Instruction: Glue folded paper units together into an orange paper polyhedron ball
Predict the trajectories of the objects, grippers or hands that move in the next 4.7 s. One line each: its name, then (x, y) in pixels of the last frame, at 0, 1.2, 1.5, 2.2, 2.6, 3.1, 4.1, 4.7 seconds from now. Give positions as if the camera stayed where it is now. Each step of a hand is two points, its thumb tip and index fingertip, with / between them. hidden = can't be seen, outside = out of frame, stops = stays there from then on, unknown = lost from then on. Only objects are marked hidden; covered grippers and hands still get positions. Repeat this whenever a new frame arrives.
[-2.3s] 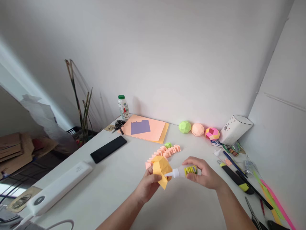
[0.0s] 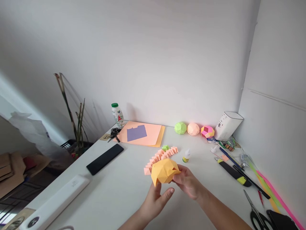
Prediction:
orange paper polyhedron: (164, 171) (171, 187) (171, 185) (170, 185) (170, 186) (170, 189) (170, 193) (169, 193)
left hand: (171, 189)/(171, 176) (167, 187)/(171, 181) (165, 185)/(167, 182) (165, 186)/(166, 183) (165, 184)/(166, 185) (165, 189)/(168, 188) (167, 192)/(172, 190) (168, 190)/(172, 188)
right hand: (173, 177)/(166, 170) (177, 179)/(178, 178) (177, 176)/(181, 176) (176, 177)/(180, 176) (174, 180)/(175, 177) (173, 186)/(173, 184) (172, 190)/(174, 187) (172, 191)/(174, 187)

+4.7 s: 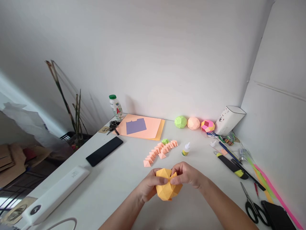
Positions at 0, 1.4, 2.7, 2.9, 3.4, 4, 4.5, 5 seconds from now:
orange paper polyhedron: (168, 185) (167, 174) (168, 167) (167, 171) (168, 170) (167, 171) stops
left hand: (167, 182)/(171, 180) (162, 164)/(170, 164) (164, 169)/(164, 168) (165, 169)/(163, 169) (160, 159)/(164, 161) (162, 162)/(164, 164) (163, 163)/(161, 169) (165, 167)/(166, 169)
right hand: (171, 183)/(174, 179) (172, 171)/(169, 159) (177, 174)/(170, 158) (177, 171)/(171, 164) (175, 163)/(170, 158) stops

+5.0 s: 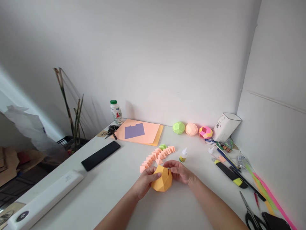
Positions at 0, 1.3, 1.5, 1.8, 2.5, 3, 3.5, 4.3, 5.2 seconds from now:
orange paper polyhedron: (162, 179) (162, 181) (161, 184) (164, 185) (165, 189) (165, 192) (166, 194) (165, 195) (164, 192)
small glue bottle with yellow label: (183, 155) (183, 155) (183, 155) (183, 155) (188, 168) (186, 172) stops
left hand: (162, 173)/(162, 175) (162, 174)/(161, 177) (161, 174)/(161, 179) (162, 174)/(162, 180) (162, 173)/(162, 180) (163, 175)/(163, 182) (162, 176)/(163, 182) stops
right hand: (171, 170)/(166, 165) (166, 173)/(165, 169) (169, 175)/(167, 170) (191, 165)/(192, 158) (188, 175)/(184, 163) (186, 179)/(180, 168) (186, 178)/(180, 170) (185, 176)/(179, 167) (186, 179)/(180, 171)

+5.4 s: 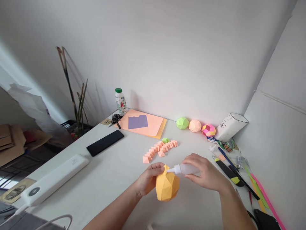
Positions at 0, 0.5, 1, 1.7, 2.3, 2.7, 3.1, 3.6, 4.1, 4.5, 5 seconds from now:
small glue bottle with yellow label: (187, 169) (188, 166) (189, 167) (189, 155) (191, 162) stops
left hand: (165, 167)/(165, 173) (164, 168)/(164, 173) (165, 168)/(164, 173) (164, 170)/(163, 174) (165, 172)/(163, 176) (165, 174)/(166, 178) (165, 173)/(165, 177) stops
right hand: (188, 174)/(183, 166) (188, 171)/(183, 163) (188, 171)/(184, 162) (188, 159)/(188, 157) (190, 162)/(193, 163) (172, 176)/(178, 185) (172, 175)/(174, 175) (172, 174)/(175, 175) (173, 174)/(172, 172) stops

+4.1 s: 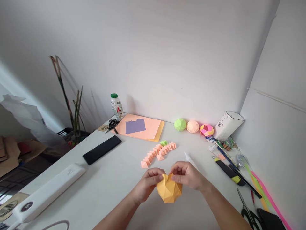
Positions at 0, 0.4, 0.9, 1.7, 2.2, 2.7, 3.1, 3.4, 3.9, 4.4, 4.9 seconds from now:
orange paper polyhedron: (169, 189) (169, 189) (169, 189) (169, 188) (168, 188) (168, 189) (169, 191) (169, 190) (167, 189) (168, 178) (168, 178)
left hand: (164, 176)/(164, 182) (164, 176)/(164, 182) (163, 175)/(164, 180) (163, 174)/(164, 178) (164, 175)/(163, 181) (165, 176)/(163, 183) (166, 178)/(164, 183) (167, 179)/(164, 185) (166, 181)/(162, 186) (153, 159)/(164, 166) (161, 168)/(168, 170)
right hand: (171, 178)/(170, 175) (171, 177)/(169, 174) (171, 176)/(169, 174) (171, 174)/(167, 173) (170, 174)/(167, 175) (169, 176)/(168, 175) (168, 177)/(166, 174) (168, 178)/(167, 175) (168, 176)/(165, 172) (173, 166)/(172, 165) (173, 160)/(172, 159)

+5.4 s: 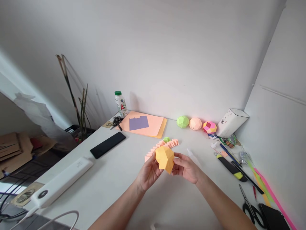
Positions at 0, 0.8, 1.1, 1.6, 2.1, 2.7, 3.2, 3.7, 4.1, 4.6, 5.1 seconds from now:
orange paper polyhedron: (165, 158) (165, 164) (166, 168) (165, 169) (163, 176) (168, 179) (169, 184) (169, 184) (167, 182) stops
small glue bottle with yellow label: (193, 158) (193, 158) (193, 158) (193, 158) (193, 158) (192, 155) (189, 165) (187, 167) (185, 165) (184, 162) (182, 163)
left hand: (156, 153)/(159, 152) (158, 155)/(163, 152) (162, 163)/(163, 163) (162, 164)/(161, 167) (163, 168)/(162, 169) (168, 171)/(160, 175) (168, 174)/(166, 176) (169, 175)/(165, 178) (167, 174)/(163, 178) stops
right hand: (174, 159)/(169, 155) (171, 175)/(166, 169) (172, 175)/(169, 174) (175, 173)/(168, 166) (175, 151)/(172, 150) (194, 160)/(192, 154) (192, 167)/(193, 159) (189, 169)/(190, 162) (188, 166)/(188, 160) (188, 160)/(187, 156) (188, 157)/(186, 156)

